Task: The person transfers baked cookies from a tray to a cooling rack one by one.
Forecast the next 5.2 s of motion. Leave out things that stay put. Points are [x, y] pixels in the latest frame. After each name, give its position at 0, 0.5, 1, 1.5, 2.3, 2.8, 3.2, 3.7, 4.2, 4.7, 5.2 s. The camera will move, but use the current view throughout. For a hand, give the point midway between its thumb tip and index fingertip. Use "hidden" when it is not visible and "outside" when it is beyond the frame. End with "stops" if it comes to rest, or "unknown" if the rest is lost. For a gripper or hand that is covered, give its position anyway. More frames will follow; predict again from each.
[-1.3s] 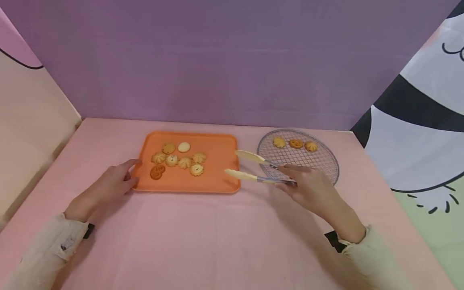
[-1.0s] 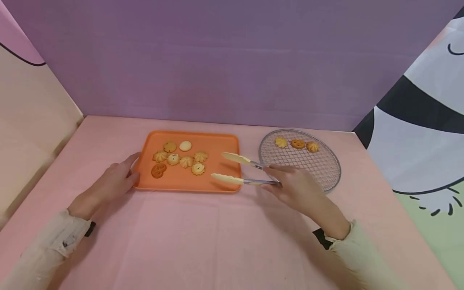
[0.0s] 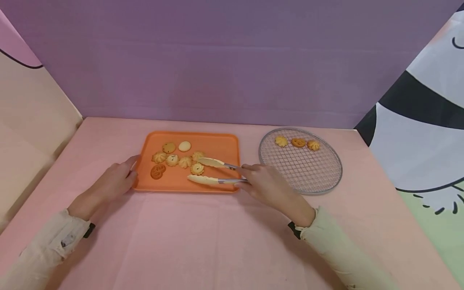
metal tongs with cream tips: [223, 173] [223, 173] [225, 175] [233, 177] [259, 173] [270, 171] [282, 166] [295, 160] [277, 168] [271, 167] [284, 162]
round ridged cookie with center hole: [197, 168] [198, 168] [200, 170] [207, 171] [232, 165] [239, 160] [253, 154] [250, 160] [250, 160] [251, 161] [262, 152]
right hand: [245, 177] [244, 178] [248, 180] [256, 183] [282, 181] [292, 179] [303, 175] [313, 171] [297, 176] [290, 175] [303, 171]

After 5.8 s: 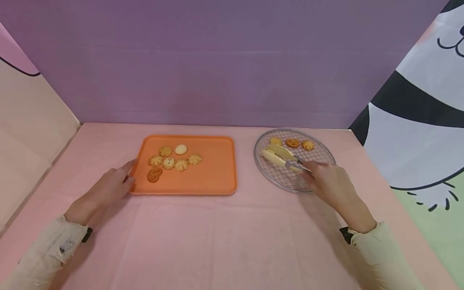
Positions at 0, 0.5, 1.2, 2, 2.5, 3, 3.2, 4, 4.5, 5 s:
metal tongs with cream tips: [290, 161] [288, 156] [258, 167] [236, 174] [227, 173] [223, 165] [221, 164] [218, 163] [224, 168] [232, 169]
golden swirl cookie: [194, 160] [194, 160] [194, 160] [194, 160] [194, 160] [194, 160] [194, 160] [197, 157] [203, 161] [208, 162]
right hand: [308, 170] [304, 161] [280, 173] [256, 175] [244, 176] [242, 169] [239, 167] [237, 169] [243, 172] [250, 175]

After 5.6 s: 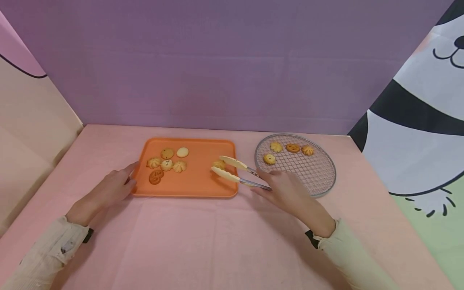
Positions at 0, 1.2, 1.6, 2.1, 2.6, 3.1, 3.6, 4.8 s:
metal tongs with cream tips: [244, 174] [292, 167] [300, 166] [308, 167] [308, 170] [311, 169] [299, 168] [237, 179]
golden swirl cookie: [219, 166] [267, 154] [275, 153] [284, 154] [286, 158] stops
right hand: [262, 181] [307, 176] [315, 176] [322, 176] [324, 177] [324, 178] [314, 178] [256, 183]

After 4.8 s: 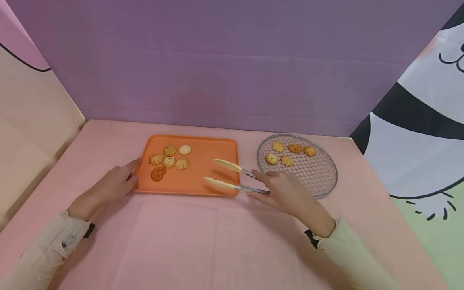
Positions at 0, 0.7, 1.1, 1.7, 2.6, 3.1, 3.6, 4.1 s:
metal tongs with cream tips: [239, 178] [216, 175] [208, 172] [203, 169] [204, 168] [206, 168] [206, 169] [210, 170]
right hand: [258, 183] [236, 178] [227, 175] [223, 174] [224, 173] [226, 174] [226, 174] [230, 174]

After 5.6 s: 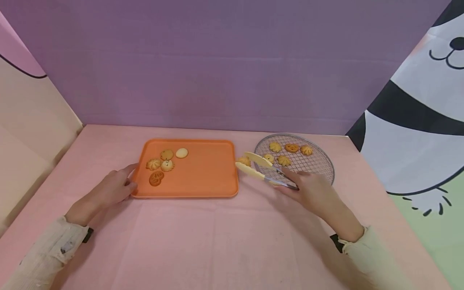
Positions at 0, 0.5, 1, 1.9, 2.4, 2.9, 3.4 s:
metal tongs with cream tips: [269, 172] [292, 172] [317, 174] [322, 174] [323, 175] [322, 173] [310, 173]
golden swirl cookie: [244, 162] [268, 160] [292, 160] [301, 162] stops
right hand: [286, 180] [308, 181] [332, 183] [335, 183] [336, 185] [336, 182] [326, 180]

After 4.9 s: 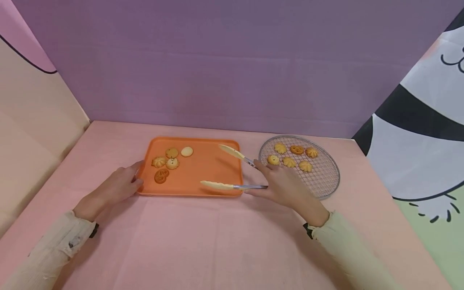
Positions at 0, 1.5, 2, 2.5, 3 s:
metal tongs with cream tips: [240, 172] [205, 158] [208, 158] [214, 154] [221, 155]
right hand: [259, 177] [224, 166] [227, 166] [231, 159] [241, 159]

